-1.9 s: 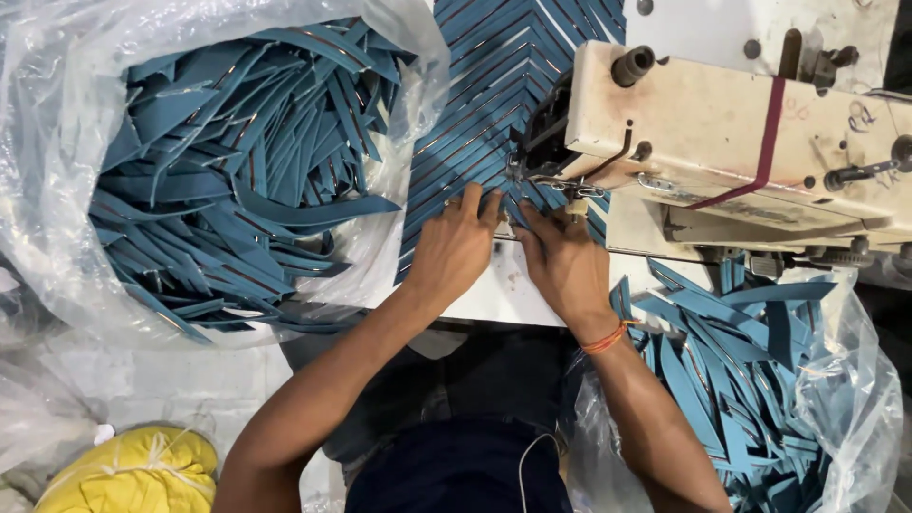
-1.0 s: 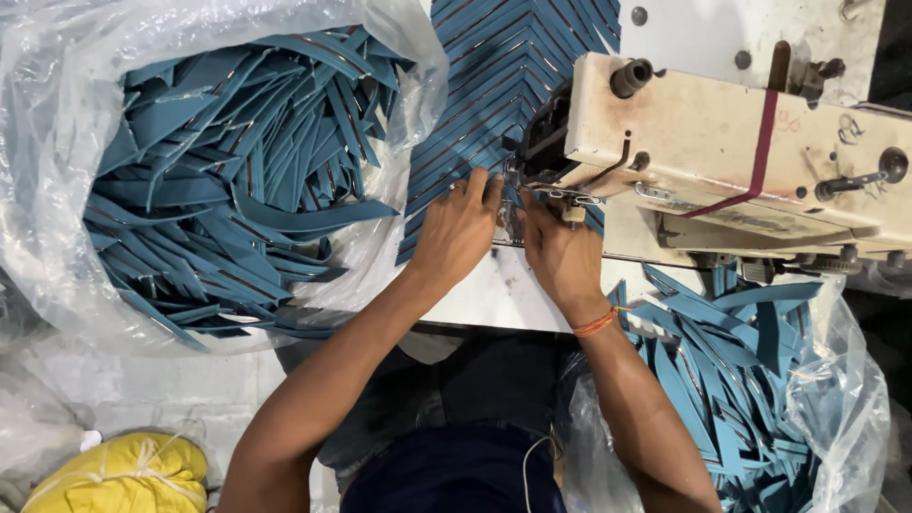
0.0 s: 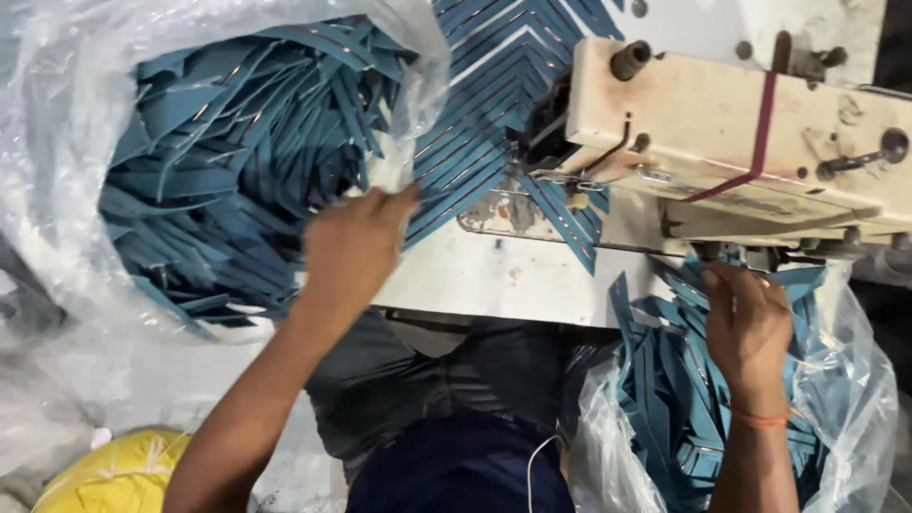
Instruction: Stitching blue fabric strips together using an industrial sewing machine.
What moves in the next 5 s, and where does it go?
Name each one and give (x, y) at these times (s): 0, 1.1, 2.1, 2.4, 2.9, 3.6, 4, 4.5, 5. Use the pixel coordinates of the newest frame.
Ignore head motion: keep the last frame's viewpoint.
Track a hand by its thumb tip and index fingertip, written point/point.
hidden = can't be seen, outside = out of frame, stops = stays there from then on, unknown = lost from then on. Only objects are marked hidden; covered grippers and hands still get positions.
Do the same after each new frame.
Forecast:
chain of stitched blue strips: (499, 86) (514, 75) (511, 69) (512, 77) (512, 77) (512, 77) (518, 72) stops
curved blue fabric strip: (356, 207) (453, 205) (451, 194) (465, 175) (466, 200) hidden hidden hidden hidden
blue fabric strip: (705, 285) (555, 197) (555, 185) (558, 218) (558, 218) hidden hidden hidden hidden
blue fabric strip: hidden (338, 214) (338, 214) (338, 214) (330, 194) (458, 196) (453, 198) (453, 199) (453, 191)
blue fabric strip: hidden (692, 276) (692, 276) (692, 276) (677, 280) (546, 210) (548, 198) (546, 200) (544, 191)
left hand: (408, 217)/(412, 196) (490, 201)/(490, 190) (489, 192)/(492, 173) (468, 189)/(470, 175) (346, 222)/(342, 212) (496, 199)/(483, 188) (489, 202)/(492, 189) (492, 205)/(491, 191) (493, 196)/(493, 180)
right hand: (705, 278)/(700, 275) (526, 217)/(530, 194) (525, 196)/(528, 181) (583, 221)/(585, 200) (665, 284)/(665, 274) (532, 232)/(534, 205) (525, 218)/(524, 194) (525, 214)/(526, 191) (529, 201)/(532, 184)

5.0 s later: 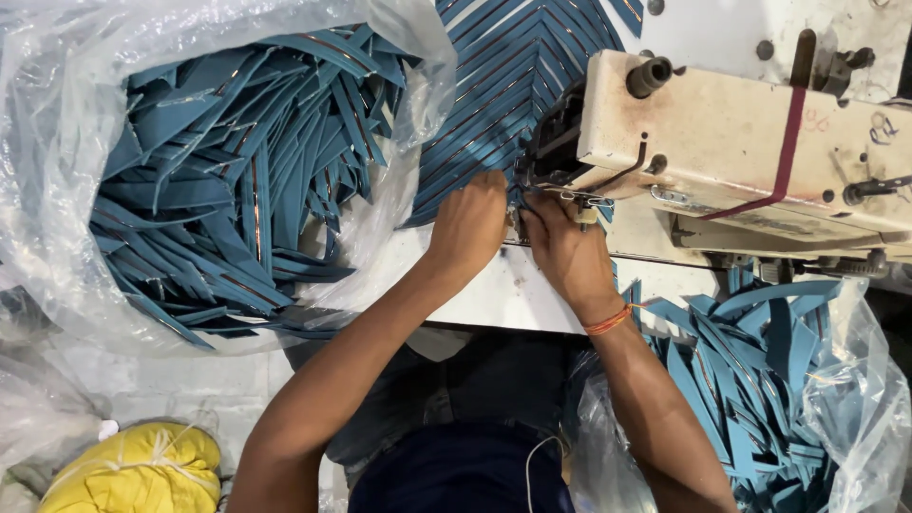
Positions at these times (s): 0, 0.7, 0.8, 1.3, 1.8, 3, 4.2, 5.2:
blue fabric strip: (449, 204) (467, 184) (474, 176) (475, 220) (475, 220) hidden hidden hidden
blue fabric strip: (546, 207) (540, 201) (558, 215) (567, 237) hidden hidden hidden hidden
blue fabric strip: hidden (303, 273) (303, 273) (323, 271) (331, 249) (426, 249) (473, 210) hidden
blue fabric strip: (634, 302) (634, 302) (632, 306) (624, 322) (590, 270) (540, 226) (558, 233) hidden
blue fabric strip: hidden hidden hidden hidden hidden (305, 201) (305, 201) (423, 249)
blue fabric strip: hidden hidden hidden hidden hidden (671, 323) hidden (539, 244)
left hand: (491, 208)/(492, 191) (494, 192)/(492, 170) (481, 212)/(486, 187) (323, 284)/(315, 263) (323, 277)/(343, 242) (494, 217)/(494, 203) (414, 233)/(431, 211) (483, 231)/(481, 210)
right hand: (529, 218)/(533, 200) (526, 207)/(544, 188) (551, 231)/(575, 215) (615, 331)/(637, 321) (583, 290)/(605, 254) (527, 236)/(529, 211) (621, 281)/(627, 257) (526, 251)/(534, 224)

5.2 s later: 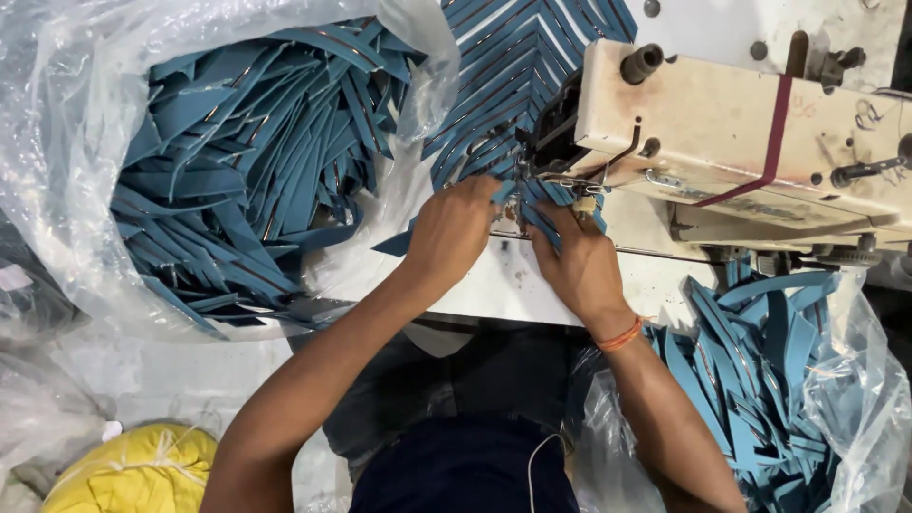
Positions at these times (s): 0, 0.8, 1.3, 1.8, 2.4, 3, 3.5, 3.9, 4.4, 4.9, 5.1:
chain of stitched blue strips: (513, 83) (514, 85) (517, 84) (518, 78) (527, 95) (527, 95) (524, 86) (520, 89) (517, 89) (520, 81) (525, 79)
blue fabric strip: (435, 225) (443, 224) (441, 223) (443, 223) (471, 211) hidden hidden hidden hidden hidden hidden
blue fabric strip: (546, 225) (548, 206) (548, 202) (555, 194) (581, 228) hidden hidden hidden hidden hidden hidden
curved blue fabric strip: (316, 238) (316, 238) (316, 238) (316, 238) (336, 210) (438, 231) (444, 225) (445, 225) (443, 221) (446, 226) (447, 229)
blue fabric strip: hidden hidden hidden hidden (727, 330) (570, 236) (553, 221) (560, 216) (559, 214) stops
left hand: (492, 210)/(491, 189) (500, 223)/(493, 217) (498, 220)/(492, 219) (502, 207)/(498, 188) (366, 239)/(350, 219) (487, 237)/(499, 211) (490, 235)/(490, 224) (496, 229)/(497, 222) (490, 223)/(492, 217) (493, 218)/(498, 202) (496, 218)/(501, 193)
right hand: (534, 229)/(542, 203) (532, 223)/(530, 201) (532, 215)/(532, 194) (533, 202)/(537, 187) (696, 319)/(714, 307) (566, 252)/(579, 217) (533, 233)/(539, 205) (533, 230)/(536, 202) (534, 231)/(536, 203) (538, 220)/(536, 189) (537, 216)/(535, 189)

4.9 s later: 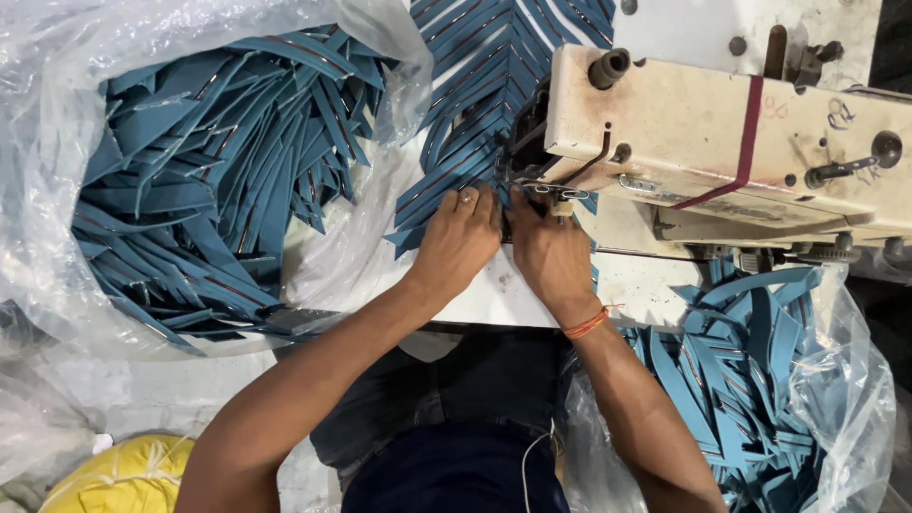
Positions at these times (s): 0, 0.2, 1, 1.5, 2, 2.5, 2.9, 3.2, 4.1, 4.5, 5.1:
chain of stitched blue strips: (492, 83) (496, 81) (498, 74) (486, 104) (486, 104) (486, 104) (486, 104) (495, 99) (490, 79) (484, 89) (492, 98)
curved blue fabric strip: (425, 231) (427, 234) (429, 229) (431, 203) hidden hidden hidden hidden hidden hidden hidden
blue fabric strip: (542, 211) (542, 210) (540, 202) (531, 231) (557, 252) (557, 252) hidden hidden hidden hidden hidden
blue fabric strip: hidden hidden hidden (286, 213) (334, 196) (472, 245) (436, 224) (440, 217) (450, 197) (451, 176) (439, 227)
blue fabric strip: hidden hidden hidden hidden (749, 349) (714, 332) (536, 236) (528, 222) (526, 194) (535, 194) (539, 257)
blue fabric strip: hidden hidden hidden hidden hidden hidden (745, 291) (745, 291) (745, 291) (745, 291) (769, 311)
left hand: (473, 221)/(477, 205) (476, 221)/(480, 196) (483, 212)/(485, 185) (293, 224)/(300, 181) (343, 175)/(339, 155) (491, 267)/(500, 219) (477, 227)/(477, 212) (476, 224)/(483, 201) (475, 206)/(479, 179) (482, 200)/(482, 165) (378, 231)/(377, 213)
right hand: (519, 221)/(515, 190) (517, 218)/(514, 190) (521, 201)/(521, 195) (559, 276)/(563, 253) (751, 353)/(758, 340) (691, 332)/(700, 319) (520, 241)/(522, 224) (518, 240)/(513, 217) (522, 212)/(509, 190) (515, 195)/(516, 182) (722, 295)/(773, 320)

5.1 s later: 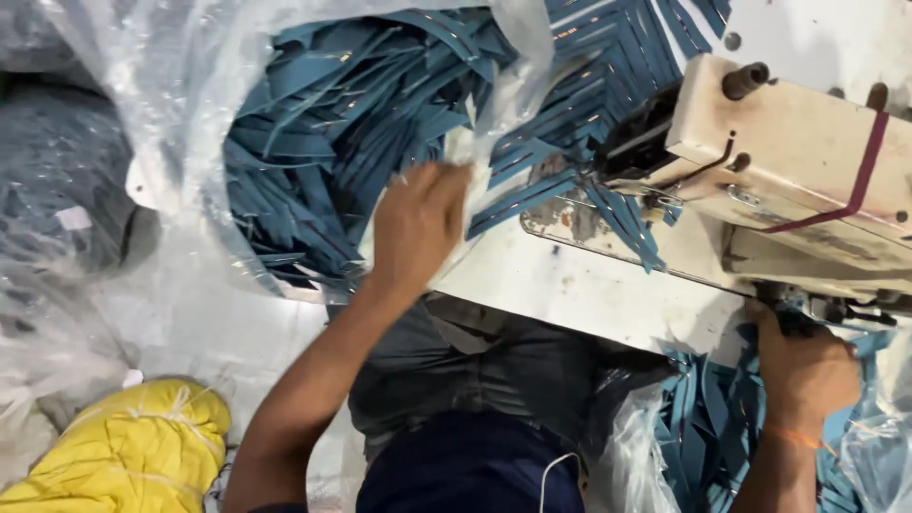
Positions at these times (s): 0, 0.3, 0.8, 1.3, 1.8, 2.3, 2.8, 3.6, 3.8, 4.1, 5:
chain of stitched blue strips: (606, 93) (606, 93) (606, 93) (606, 93) (603, 71) (598, 70) (601, 61) (590, 58) (590, 58) (590, 58) (593, 84)
blue fabric strip: hidden (415, 101) (421, 107) (484, 212) (486, 213) (484, 214) (490, 208) (508, 209) (508, 209) (508, 209) hidden
blue fabric strip: (812, 331) (810, 315) (615, 224) (603, 206) (607, 203) (604, 202) (605, 197) (608, 230) (608, 230) (608, 230) hidden
blue fabric strip: hidden hidden hidden (431, 151) (431, 151) (431, 151) (431, 151) (431, 151) (442, 157) (460, 151) (502, 195)
blue fabric strip: hidden hidden hidden hidden hidden hidden hidden (801, 331) (816, 334) (752, 317) (601, 220)
left hand: (460, 186)/(463, 169) (432, 107)/(418, 84) (433, 122)/(421, 111) (540, 202)/(551, 181) (535, 209)/(546, 181) (530, 204)/(543, 174) (536, 195)/(545, 168) (385, 177)/(351, 140) (393, 157)/(372, 132) (450, 141)/(428, 115) (523, 211)/(541, 188)
right hand: (764, 313)/(813, 345) (769, 318)/(782, 321) (620, 255)/(626, 221) (593, 240)/(597, 210) (589, 237)/(587, 210) (587, 231)/(584, 205) (590, 220)/(585, 191) (785, 347)/(815, 351) (832, 365)/(847, 369) (777, 348)/(787, 322) (582, 251)/(579, 218)

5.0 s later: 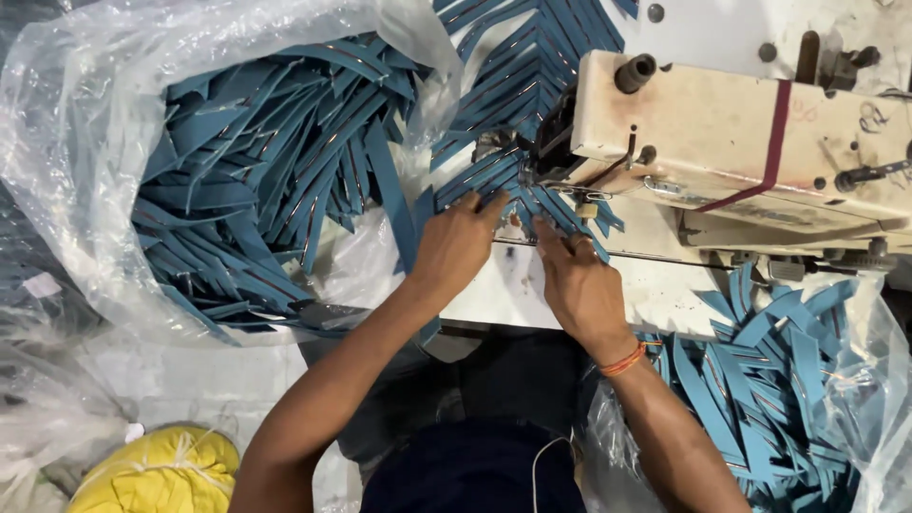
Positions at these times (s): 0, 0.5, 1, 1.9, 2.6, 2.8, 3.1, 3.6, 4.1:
blue fabric strip: (463, 202) (467, 199) (463, 181) (476, 199) hidden hidden hidden hidden hidden
blue fabric strip: (559, 221) (555, 216) (553, 205) (572, 246) hidden hidden hidden hidden hidden
blue fabric strip: (425, 264) (425, 264) (425, 264) (455, 247) (469, 221) (476, 216) (472, 210) (471, 203) (471, 191)
blue fabric strip: hidden hidden hidden (763, 314) (563, 235) (562, 220) (563, 216) (574, 223) (576, 217)
left hand: (482, 219)/(497, 193) (488, 220)/(499, 190) (490, 202)/(497, 180) (405, 275)/(448, 259) (482, 233)/(509, 195) (480, 242)/(504, 207) (484, 238)/(508, 200) (489, 226)/(508, 192) (491, 211)/(506, 178)
right hand: (544, 253)/(536, 221) (544, 245)/(534, 215) (546, 234)/(534, 204) (743, 322)/(766, 326) (564, 256)/(573, 234) (560, 241)/(550, 215) (552, 233)/(552, 204) (542, 223)/(541, 201) (548, 214)/(539, 190)

